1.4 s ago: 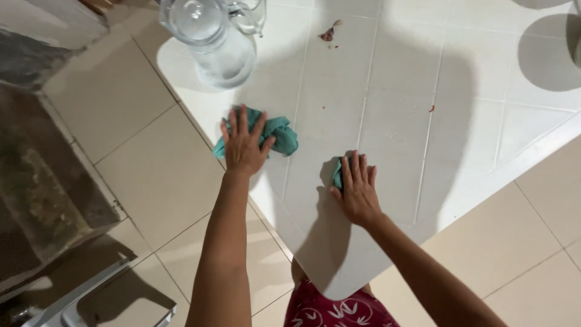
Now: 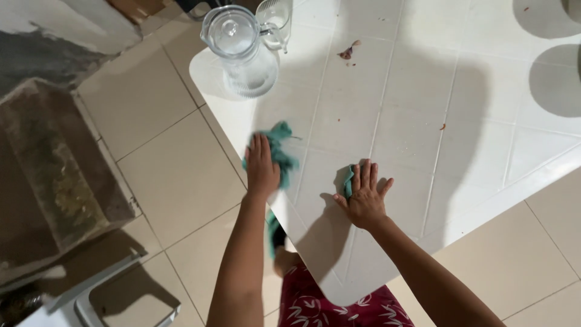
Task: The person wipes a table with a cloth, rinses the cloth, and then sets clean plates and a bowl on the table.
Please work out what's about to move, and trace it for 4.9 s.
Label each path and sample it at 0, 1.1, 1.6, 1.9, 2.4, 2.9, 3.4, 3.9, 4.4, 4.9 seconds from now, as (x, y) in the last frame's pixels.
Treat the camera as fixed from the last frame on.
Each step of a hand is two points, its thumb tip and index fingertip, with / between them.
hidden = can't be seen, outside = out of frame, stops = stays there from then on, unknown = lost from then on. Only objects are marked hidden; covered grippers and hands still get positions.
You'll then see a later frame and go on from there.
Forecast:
teal cloth: (275, 154) (242, 112) (228, 52) (242, 14) outside outside outside outside (518, 12) (420, 83)
teal cloth: (351, 182) (341, 157) (340, 154) (360, 179) (346, 89) outside (372, 18) (392, 42) (395, 56) (380, 92)
left hand: (273, 161)/(265, 134) (226, 104)/(239, 100) (224, 38)/(231, 33) (238, 2)/outside outside outside outside outside (521, 7)/(540, 9) (431, 81)/(438, 93)
right hand: (333, 195)/(360, 166) (320, 152)/(360, 155) (329, 149)/(354, 155) (362, 177)/(352, 184) (357, 96)/(366, 80) outside (380, 14)/(377, 19) (399, 38)/(398, 48) (404, 54)/(400, 65) (387, 90)/(384, 101)

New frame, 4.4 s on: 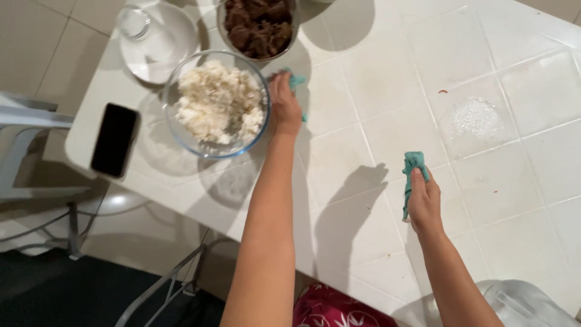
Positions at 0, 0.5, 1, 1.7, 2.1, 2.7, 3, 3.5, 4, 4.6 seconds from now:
teal cloth: (294, 91) (407, 136) (374, 93) (354, 37) (451, 97) (510, 22) outside (497, 10) (526, 33) (438, 103)
teal cloth: (413, 175) (466, 168) (519, 153) (507, 151) stops
left hand: (288, 91)/(286, 74) (399, 126)/(411, 114) (386, 100)/(392, 75) (388, 45)/(379, 20) (457, 86)/(468, 81) (534, 30)/(546, 10) (571, 128)/outside (529, 8)/(545, 1) (533, 37)/(558, 24) (456, 91)/(471, 87)
right hand: (417, 170)/(409, 164) (469, 165)/(461, 158) (498, 148)/(538, 158) (475, 146)/(523, 153) (474, 147)/(519, 152) (472, 147)/(521, 151) (473, 149)/(517, 152) (478, 146)/(520, 150) (474, 149)/(517, 152) (470, 154)/(518, 150)

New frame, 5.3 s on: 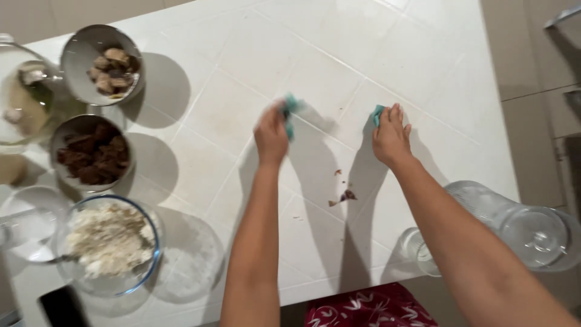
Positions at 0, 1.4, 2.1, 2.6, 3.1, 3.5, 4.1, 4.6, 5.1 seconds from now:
teal cloth: (288, 116) (330, 212) (338, 210) stops
teal cloth: (379, 116) (369, 151) stops
clear lidded water pitcher: (513, 227) (513, 227) (482, 208) (516, 212) (264, 296) outside (64, 317) (48, 294) (32, 306)
left hand: (279, 117)/(283, 102) (375, 206)/(370, 193) (432, 179)/(440, 193) (456, 204)/(461, 210) (209, 309)/(220, 317) outside (5, 319)/(18, 326) outside/(1, 309) outside
right hand: (376, 132)/(388, 105) outside (549, 161)/(520, 148) outside/(567, 105) (260, 236)/(246, 227) (112, 311)/(108, 299) (46, 276)/(43, 266) (30, 248)/(25, 239) (131, 277)/(110, 275)

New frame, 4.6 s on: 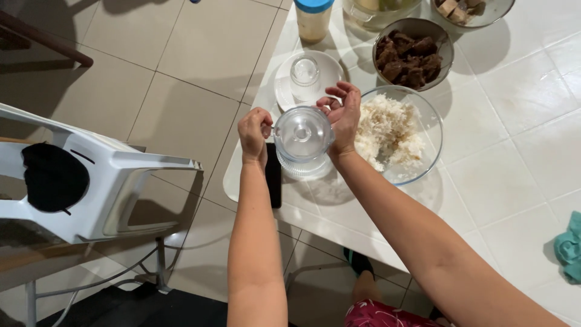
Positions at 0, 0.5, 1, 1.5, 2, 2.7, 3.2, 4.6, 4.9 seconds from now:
teal cloth: (570, 248) (570, 248) (570, 248) (570, 248) (570, 248) (570, 248) (570, 248) (500, 161) (551, 117)
ribbed drinking glass: outside outside outside outside outside (353, 194) stops
left hand: (263, 115)/(266, 125) (297, 142)/(293, 126) outside outside (553, 271)/(568, 234) (341, 201)/(329, 172) (343, 226)/(329, 218) (550, 176)/(539, 151) outside
right hand: (355, 92)/(341, 84) (466, 167)/(442, 154) outside outside (572, 277)/outside (363, 192)/(356, 174) (410, 210)/(404, 188) outside outside

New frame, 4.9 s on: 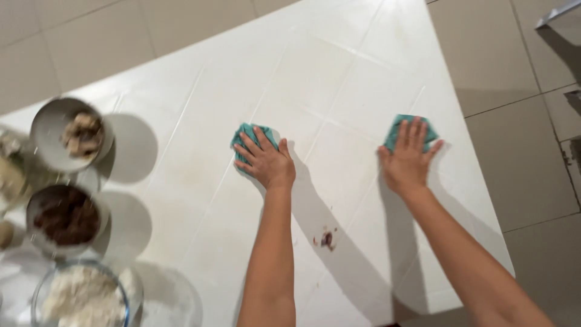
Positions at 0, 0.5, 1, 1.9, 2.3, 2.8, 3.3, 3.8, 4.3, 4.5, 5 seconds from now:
teal cloth: (253, 145) (306, 30) (366, 140) (426, 52) (370, 149) (337, 106) (257, 215) (363, 202) (303, 259) (373, 222) (317, 291)
teal cloth: (410, 134) (428, 126) (427, 128) (426, 126) (413, 131) (416, 128) (413, 129) (431, 173) stops
small pile of food scraps: (327, 239) (327, 239) (327, 239) (327, 239) (327, 239) (327, 239) (327, 239) (377, 217) (379, 217) (384, 211) (405, 221)
left hand: (283, 140)/(254, 128) (327, 39)/(317, 16) (379, 160)/(386, 133) (434, 75)/(451, 52) (374, 169)/(393, 152) (340, 122)/(349, 101) (251, 222)/(251, 208) (362, 219)/(362, 199) (319, 270)/(309, 257) (375, 239)/(366, 221) (326, 306)/(319, 290)
right hand: (382, 147)/(409, 122) (398, 141)/(424, 114) (401, 144)/(423, 116) (402, 145)/(434, 117) (409, 147)/(429, 115) (410, 143)/(426, 113) (415, 143)/(422, 114) (433, 188)/(432, 158) stops

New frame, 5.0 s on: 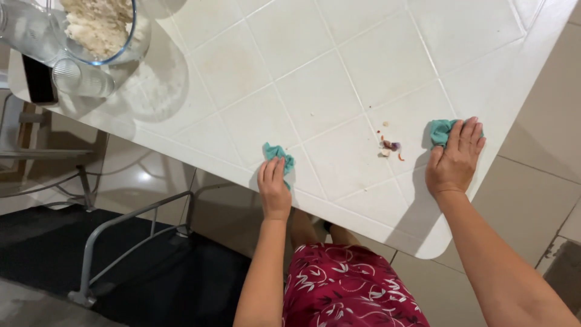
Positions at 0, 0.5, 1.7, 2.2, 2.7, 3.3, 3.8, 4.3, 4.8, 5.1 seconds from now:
teal cloth: (279, 161) (280, 148) (341, 82) (385, 63) (479, 16) (448, 118) (460, 165) (414, 106) (369, 165) (357, 165)
teal cloth: (447, 133) (448, 132) (442, 135) (437, 137) (437, 138) (461, 163) (463, 255) (481, 219) (470, 150) (470, 150)
small pile of food scraps: (389, 146) (389, 146) (389, 146) (389, 146) (389, 146) (389, 146) (389, 146) (389, 146) (387, 188) (386, 188)
left hand: (277, 174)/(282, 157) (278, 162)/(284, 150) (345, 99)/(354, 78) (375, 80)/(400, 62) (466, 8)/outside (437, 118)/(461, 122) (441, 179)/(470, 182) (400, 100)/(422, 100) (361, 156)/(380, 146) (354, 180)/(366, 161)
right hand: (440, 147)/(460, 121) (442, 148)/(463, 121) (437, 150)/(459, 124) (436, 150)/(456, 124) (436, 150)/(458, 122) (464, 176)/(478, 156) (476, 263)/(485, 253) (487, 221)/(502, 214) (467, 198)/(477, 188) (421, 256)/(417, 249)

